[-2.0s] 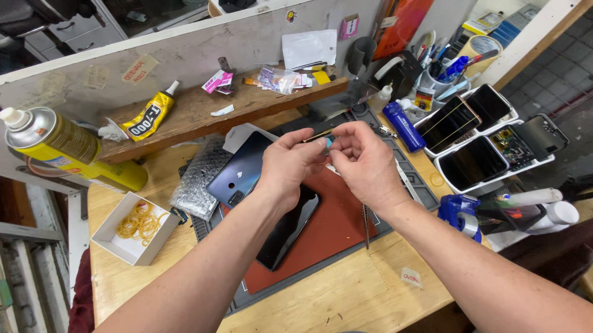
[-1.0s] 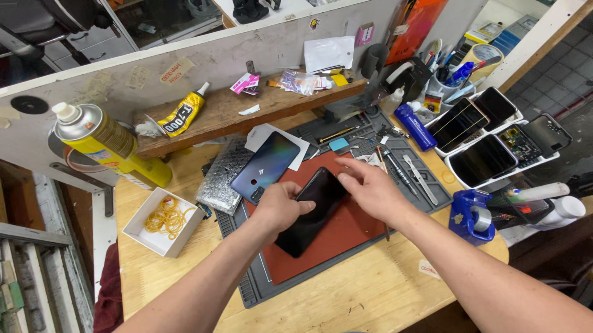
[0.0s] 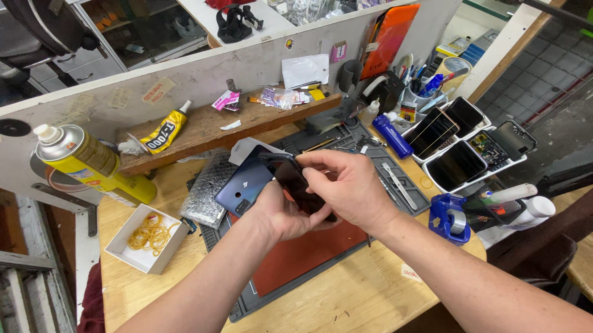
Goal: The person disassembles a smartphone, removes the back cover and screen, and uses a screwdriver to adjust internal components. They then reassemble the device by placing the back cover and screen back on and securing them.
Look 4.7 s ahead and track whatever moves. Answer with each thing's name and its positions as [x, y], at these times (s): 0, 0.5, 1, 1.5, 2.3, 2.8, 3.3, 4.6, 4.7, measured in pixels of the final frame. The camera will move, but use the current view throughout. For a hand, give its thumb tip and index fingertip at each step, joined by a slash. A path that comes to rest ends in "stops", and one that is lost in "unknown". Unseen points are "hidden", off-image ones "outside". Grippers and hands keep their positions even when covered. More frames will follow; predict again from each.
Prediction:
smartphone body with black screen: [296, 185] [295, 181] [292, 184] [305, 185] [301, 197] [304, 210] [312, 213] [328, 188] [321, 191]
left hand: [297, 172]/[323, 178] [288, 168]/[310, 175] [286, 165]/[296, 173] [289, 161]/[293, 166] [293, 168]/[268, 157] [302, 184]/[276, 161] [289, 158]/[294, 158] [336, 207]/[317, 141] [321, 182]/[284, 141]
right hand: [308, 173]/[297, 162] [312, 170]/[305, 152] [320, 190]/[316, 185] [332, 203]/[317, 172] [324, 198]/[323, 195] [330, 226]/[335, 228] [301, 167]/[303, 164] [338, 178]/[333, 168] [343, 181]/[335, 168]

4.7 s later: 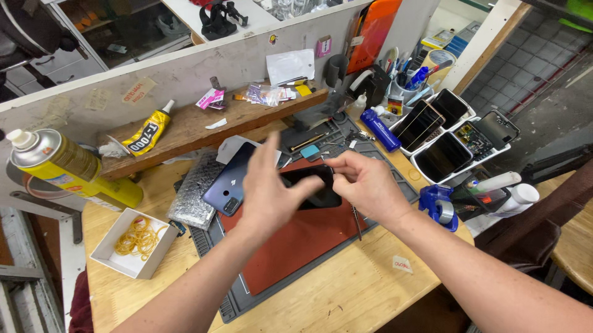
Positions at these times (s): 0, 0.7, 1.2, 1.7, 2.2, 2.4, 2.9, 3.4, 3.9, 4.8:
smartphone body with black screen: [310, 187] [299, 205] [300, 205] [300, 206] [291, 207] [278, 217] [267, 245] [267, 255] stops
black plastic phone midframe: hidden hidden hidden hidden [304, 203] [302, 204] [326, 192] [315, 209] [310, 216] [315, 212]
left hand: [311, 179]/[272, 138] [288, 166]/[283, 167] [283, 164]/[282, 158] [310, 201]/[262, 161] [290, 201]/[264, 169] [280, 204]/[273, 179] [276, 222]/[270, 213] [257, 190]/[257, 197] [278, 189]/[282, 188] [285, 184]/[288, 185]
right hand: [333, 176]/[325, 164] [324, 219]/[324, 219] [300, 181]/[300, 178] [307, 191]/[298, 183] [300, 186]/[294, 180] [302, 184]/[294, 179] [334, 173]/[328, 169] [321, 190]/[315, 175] [326, 184]/[328, 180] [297, 189]/[300, 186]

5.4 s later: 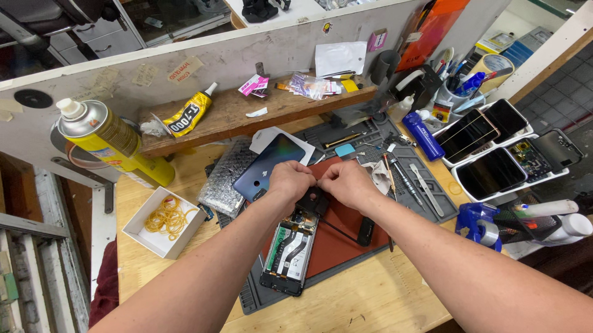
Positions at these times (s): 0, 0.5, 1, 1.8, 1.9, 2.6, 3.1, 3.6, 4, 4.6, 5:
black plastic phone midframe: [335, 215] [333, 215] [338, 207] [336, 215] [338, 217] [366, 225] [389, 238] [413, 244] [415, 260] [434, 285] [441, 286]
blue tape dispenser: [479, 225] [479, 225] [479, 225] [479, 225] [479, 225] [479, 225] [466, 225] [476, 230] [477, 239] [483, 240] [484, 242]
left hand: [315, 182]/[312, 177] [314, 178]/[312, 175] [317, 174]/[316, 168] [318, 179]/[317, 175] [319, 179]/[318, 175] [352, 183]/[350, 180] [379, 195]/[376, 190] [408, 198]/[405, 194] [421, 212]/[421, 204] [450, 242]/[449, 214] [453, 240]/[453, 218]
right hand: [322, 184]/[325, 187] [322, 184]/[324, 182] [342, 171]/[333, 166] [337, 192]/[332, 176] [335, 193]/[327, 176] [388, 182]/[385, 178] [456, 219]/[501, 205] [452, 244]/[462, 218] [467, 222]/[469, 227] [464, 241]/[462, 245] [480, 250]/[469, 253]

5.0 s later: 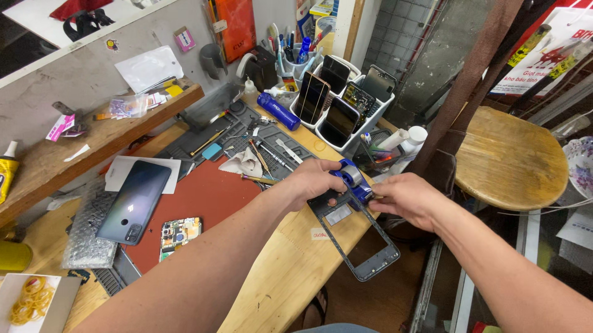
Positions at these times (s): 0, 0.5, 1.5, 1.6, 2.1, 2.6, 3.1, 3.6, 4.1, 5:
smartphone body with black screen: [181, 238] [181, 238] [181, 238] [181, 238] [181, 238] [181, 238] [181, 238] [181, 238] [191, 269] [220, 209]
black plastic phone midframe: [352, 231] [353, 232] [335, 217] [318, 213] [261, 210] [256, 208] [221, 190] [147, 198] [132, 214] [177, 200]
blue tape dispenser: [353, 182] [353, 182] [332, 179] stops
left hand: [344, 189]/[344, 169] [343, 190]/[343, 171] [318, 172]/[317, 139] [299, 168]/[297, 131] [228, 171]/[222, 132] [227, 172]/[220, 140] [162, 150]/[170, 154] [98, 192]/[134, 182] [97, 201]/[134, 197] [171, 187]/[159, 177]
right hand: [373, 187]/[369, 193] [377, 197]/[373, 199] [361, 156]/[355, 159] [325, 155]/[318, 162] [241, 155]/[238, 165] [239, 158]/[239, 166] [235, 181]/[236, 179] [167, 200]/[168, 203] [237, 266]/[176, 267] [247, 169]/[236, 158]

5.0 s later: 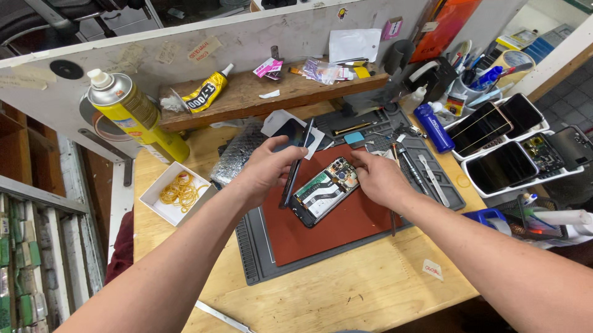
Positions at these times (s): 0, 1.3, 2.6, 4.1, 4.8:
black plastic phone midframe: [296, 166] [296, 171] [300, 174] [329, 188] [326, 184]
left hand: [304, 154]/[287, 139] [309, 169]/[279, 140] [315, 173]/[285, 144] [336, 210]/[325, 160] [335, 204]/[315, 160]
right hand: [361, 167]/[353, 152] [396, 185]/[384, 172] [357, 212]/[351, 193] [358, 179]/[352, 171] [354, 175]/[350, 163]

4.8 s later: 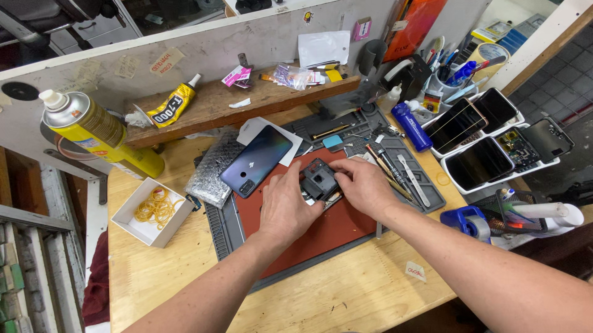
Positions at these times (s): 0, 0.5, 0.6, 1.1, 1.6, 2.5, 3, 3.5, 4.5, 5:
smartphone body with black screen: [315, 202] [315, 202] [315, 202] [303, 205] [306, 203] [307, 204] [314, 206] stops
black plastic phone midframe: [309, 188] [311, 192] [304, 185] [279, 172] [279, 178] [282, 179] [286, 191] [288, 190] [284, 198] [287, 197]
left hand: [319, 208]/[296, 165] [323, 207]/[297, 165] [318, 197]/[289, 158] [289, 177]/[259, 148] [288, 187]/[258, 157] [291, 187]/[261, 157] [296, 183]/[270, 163] [295, 180]/[275, 165] [295, 187]/[270, 172] [298, 194]/[271, 167]
right hand: [337, 177]/[333, 166] [338, 178]/[336, 167] [341, 166]/[340, 156] [318, 171]/[312, 169] [319, 171]/[315, 168] [327, 168]/[316, 167] [327, 173]/[331, 172] [333, 172]/[336, 176] [338, 138]/[336, 135] [335, 157]/[330, 155]

